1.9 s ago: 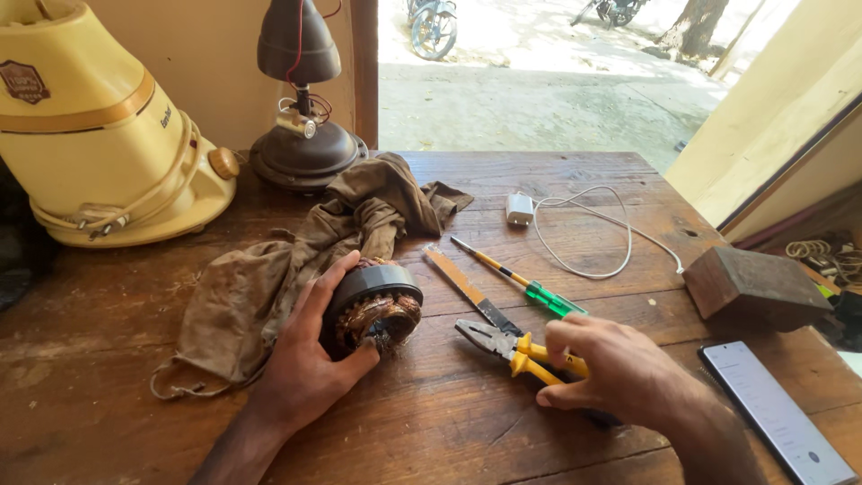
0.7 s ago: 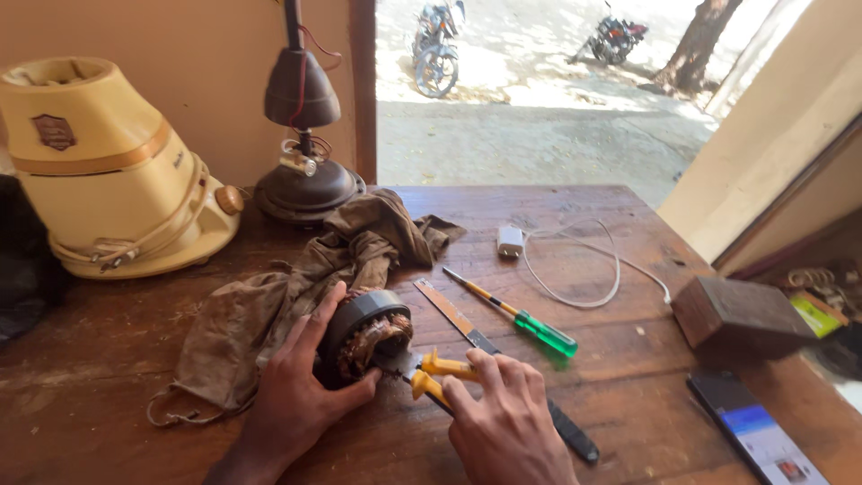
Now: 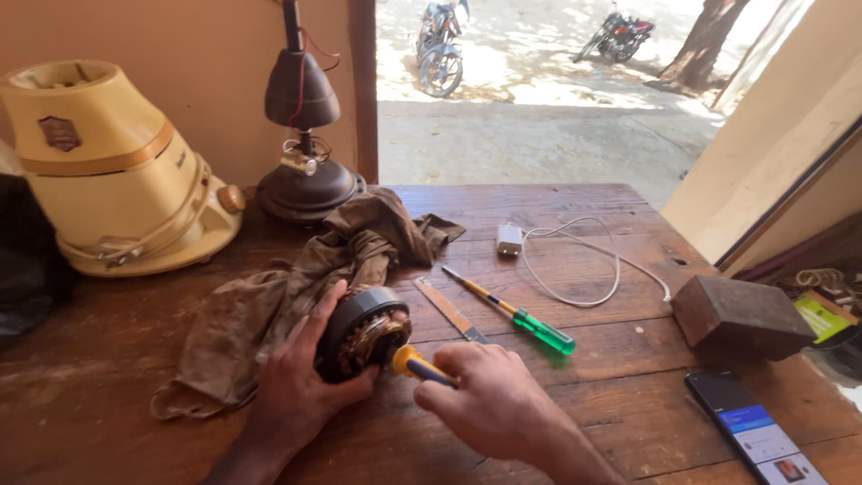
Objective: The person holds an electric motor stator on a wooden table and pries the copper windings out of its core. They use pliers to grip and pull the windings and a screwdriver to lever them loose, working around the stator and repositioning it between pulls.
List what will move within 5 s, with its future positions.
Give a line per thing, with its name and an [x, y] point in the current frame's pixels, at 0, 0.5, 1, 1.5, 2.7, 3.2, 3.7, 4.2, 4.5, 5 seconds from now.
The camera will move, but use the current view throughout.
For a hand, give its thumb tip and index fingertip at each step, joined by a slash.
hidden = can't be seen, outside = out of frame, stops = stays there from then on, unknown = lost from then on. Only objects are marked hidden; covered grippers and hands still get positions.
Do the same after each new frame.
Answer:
yellow-handled pliers: [415, 365] [413, 378] [416, 375] [509, 365] [470, 354] stops
left hand: [375, 374]/[338, 277] [366, 374]/[334, 279] [368, 379]/[343, 279] [370, 388]/[342, 325] [344, 342]/[356, 321] [342, 338]/[349, 322] [347, 316]/[354, 304] [367, 324]/[376, 318] [352, 333]/[363, 322] [329, 287]/[318, 274]
right hand: [422, 396]/[442, 385] [416, 401]/[417, 407] [426, 392]/[418, 394] [534, 387]/[515, 384] [419, 397]/[409, 318] [423, 407]/[406, 334] [420, 416]/[405, 343] [414, 409]/[399, 338] [414, 412]/[399, 339] [454, 354]/[437, 315]

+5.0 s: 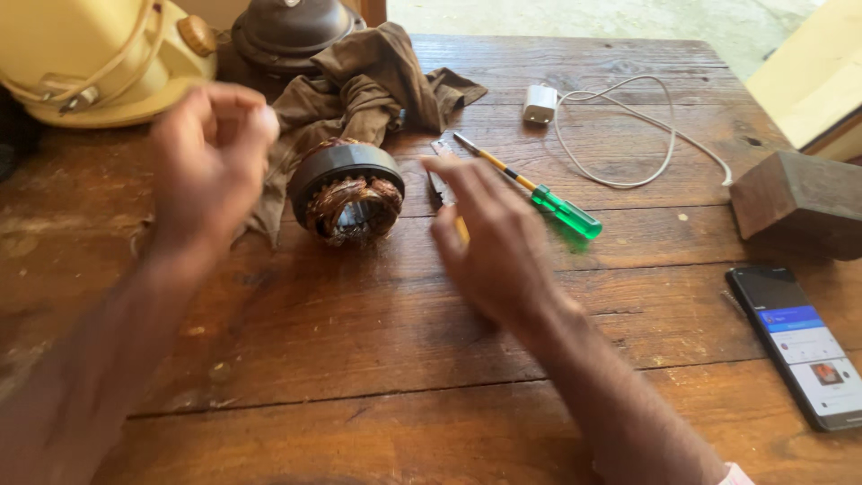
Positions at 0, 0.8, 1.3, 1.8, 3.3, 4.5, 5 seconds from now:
green-handled screwdriver: [528, 186] [571, 152] [479, 226] [468, 236] [472, 244] [472, 235] [462, 235]
left hand: [287, 117]/[276, 103] [335, 251]/[288, 161] [333, 246]/[289, 155] [332, 242]/[292, 151] [334, 237]/[290, 151] [336, 248]/[291, 156] [337, 248]/[291, 156]
right hand: [444, 214]/[426, 166] [558, 157]/[560, 154] [463, 241]/[477, 221] [443, 248]/[459, 239] [461, 252]/[474, 248] [485, 221]/[485, 229] [473, 219]/[461, 232]

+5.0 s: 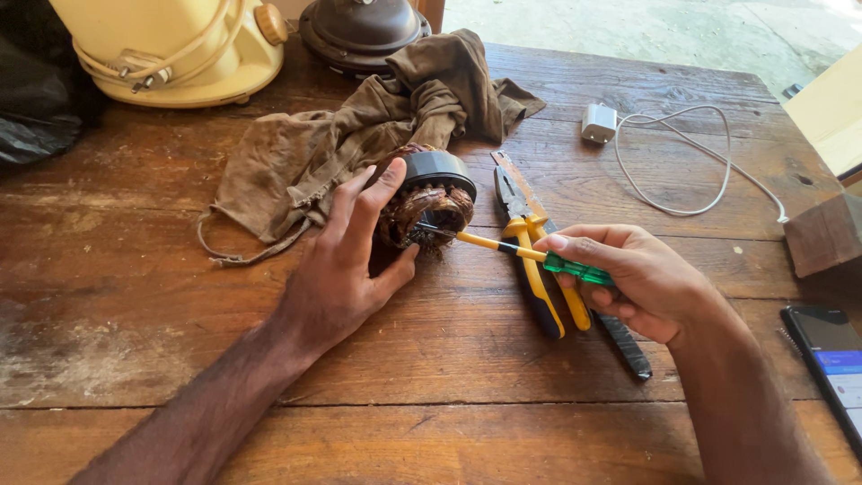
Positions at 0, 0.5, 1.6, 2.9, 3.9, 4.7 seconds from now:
motor stator with copper windings: [427, 199] [430, 197] [410, 206] [405, 208] [406, 207] [412, 205]
green-handled screwdriver: [524, 252] [534, 241] outside outside outside outside
left hand: [421, 258]/[398, 164] [418, 258]/[398, 161] [394, 249]/[380, 181] [396, 255]/[377, 175] [398, 253]/[378, 173] [404, 262]/[379, 166]
right hand: [560, 241]/[538, 251] [560, 233]/[546, 243] outside outside outside outside

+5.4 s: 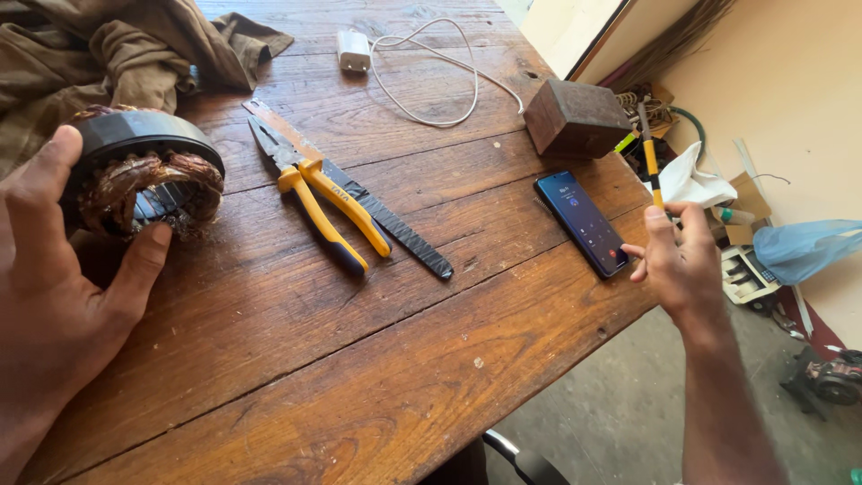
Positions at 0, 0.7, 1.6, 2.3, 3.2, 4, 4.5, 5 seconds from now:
motor stator with copper windings: [146, 174] [139, 172] [136, 171] [142, 173] [142, 175] [141, 156] [145, 152] [99, 144]
yellow-handled pliers: [312, 187] [312, 187] [312, 187] [312, 187] [312, 187] [312, 187] [306, 175] [327, 135]
green-handled screwdriver: [655, 186] [684, 172] [447, 222] stops
left hand: [162, 225]/[73, 146] [159, 226]/[64, 142] [165, 227]/[56, 133] [171, 227]/[72, 147] [181, 228]/[69, 138] [149, 215]/[71, 114] [142, 197]/[74, 107] [64, 161]/[6, 99]
right hand: [658, 208]/[656, 211] [675, 199]/[673, 203] [445, 240]/[459, 223] [652, 247]/[661, 225] [433, 204]/[439, 170] [225, 241]/[192, 203] [283, 213]/[315, 176] [326, 175]/[352, 154]

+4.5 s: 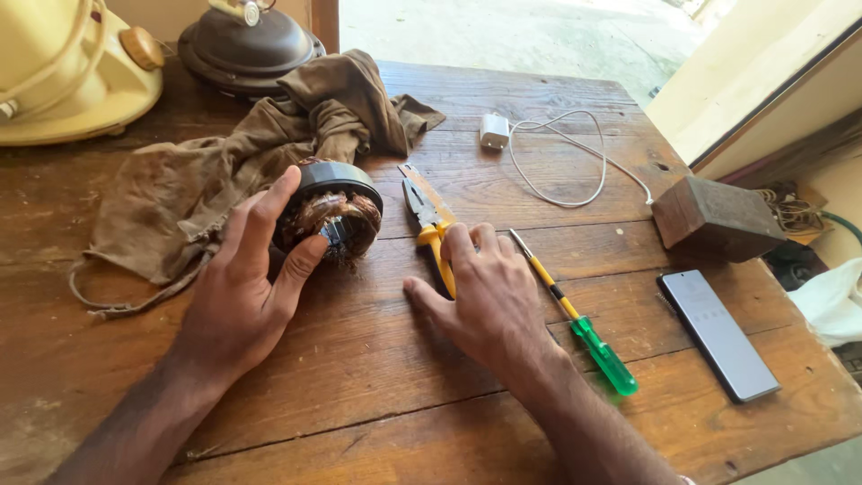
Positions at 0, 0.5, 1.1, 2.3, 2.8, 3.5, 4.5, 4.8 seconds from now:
motor stator with copper windings: [331, 212] [297, 198] [296, 205] [298, 201] [293, 203] [294, 208] [322, 229] [335, 224]
yellow-handled pliers: [442, 242] [467, 209] [419, 233] [415, 245] [396, 244] [404, 265] [451, 234] [454, 232]
left hand: [321, 248]/[293, 171] [275, 211]/[247, 157] [272, 226]/[240, 163] [293, 232]/[251, 154] [277, 227]/[234, 154] [277, 233]/[245, 159] [313, 265]/[290, 189] [324, 266]/[305, 204]
right hand: [416, 275]/[450, 246] [459, 246]/[487, 230] [449, 261]/[437, 228] [472, 258]/[443, 233] [439, 226]/[438, 204] [436, 283]/[445, 272] [448, 266]/[465, 245] [451, 258]/[460, 226]

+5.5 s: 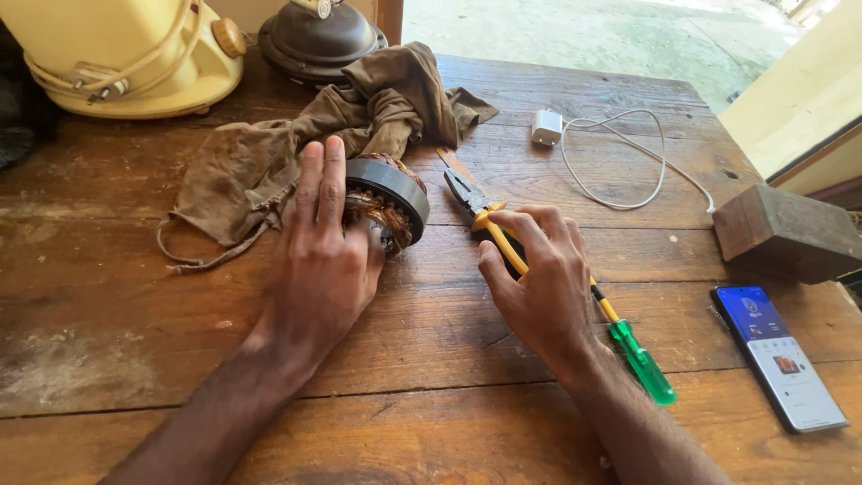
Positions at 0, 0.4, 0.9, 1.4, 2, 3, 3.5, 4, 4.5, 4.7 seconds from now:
motor stator with copper windings: [381, 203] [382, 204] [382, 207] [385, 206] [384, 204] [384, 201] [382, 201] [395, 216] [372, 191] [370, 197]
yellow-handled pliers: [494, 226] [495, 228] [495, 226] [490, 226] [490, 227] [487, 225] [487, 226] [498, 234] [475, 223] [475, 223]
left hand: [367, 240]/[347, 239] [364, 230]/[351, 245] [364, 220]/[348, 233] [374, 223]/[349, 237] [348, 211]/[342, 242] [354, 227]/[347, 239] [340, 210]/[340, 214] [328, 234]/[331, 227] [318, 199]/[327, 200] [320, 215]/[324, 214]
right hand: [486, 247]/[491, 215] [490, 246]/[496, 213] [487, 248]/[493, 215] [490, 244]/[497, 209] [487, 244]/[494, 209] [485, 242]/[490, 207] [476, 235]/[483, 200] [541, 237]/[549, 213] [476, 238]/[484, 213] [467, 242]/[477, 214]

